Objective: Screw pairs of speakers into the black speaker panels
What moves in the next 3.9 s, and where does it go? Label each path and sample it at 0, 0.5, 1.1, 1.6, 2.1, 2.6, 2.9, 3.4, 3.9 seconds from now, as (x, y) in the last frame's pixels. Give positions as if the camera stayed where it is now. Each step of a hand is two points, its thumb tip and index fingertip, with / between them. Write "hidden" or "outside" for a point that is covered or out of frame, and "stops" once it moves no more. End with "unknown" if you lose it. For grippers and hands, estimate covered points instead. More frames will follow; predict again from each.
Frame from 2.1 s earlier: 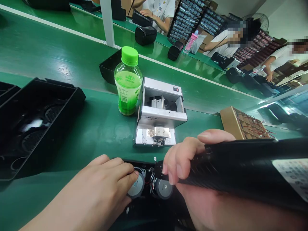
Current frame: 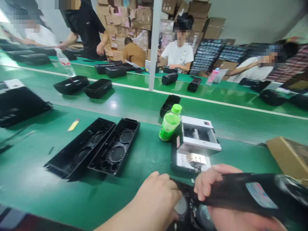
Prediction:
black electric screwdriver: (250, 194) (294, 162) (270, 150) (299, 157) outside outside (299, 155) (303, 169) hidden
left hand: (178, 222)/(175, 207) (174, 211)/(181, 205) (174, 212)/(182, 203) (191, 163)/(194, 170) (196, 162)/(194, 167) (175, 158)/(179, 163) (160, 166)/(161, 169) (159, 176)/(162, 176) (186, 193)/(202, 203)

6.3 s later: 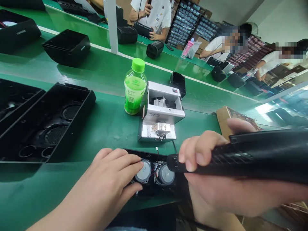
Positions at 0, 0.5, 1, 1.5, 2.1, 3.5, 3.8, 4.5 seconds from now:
black electric screwdriver: (245, 157) (225, 178) (211, 192) (200, 195) (188, 212) (211, 117) (208, 116) (181, 165)
left hand: (143, 175)/(145, 167) (140, 169)/(148, 168) (140, 177)/(147, 171) (142, 179)/(145, 172) (140, 182)/(145, 173) (129, 175)/(134, 154) (129, 187)/(123, 150) (137, 212)/(126, 150)

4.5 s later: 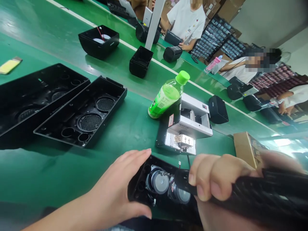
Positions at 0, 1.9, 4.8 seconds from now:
black electric screwdriver: (248, 194) (211, 160) hidden
right hand: (293, 178)/(267, 168) (273, 171)/(187, 139) unknown

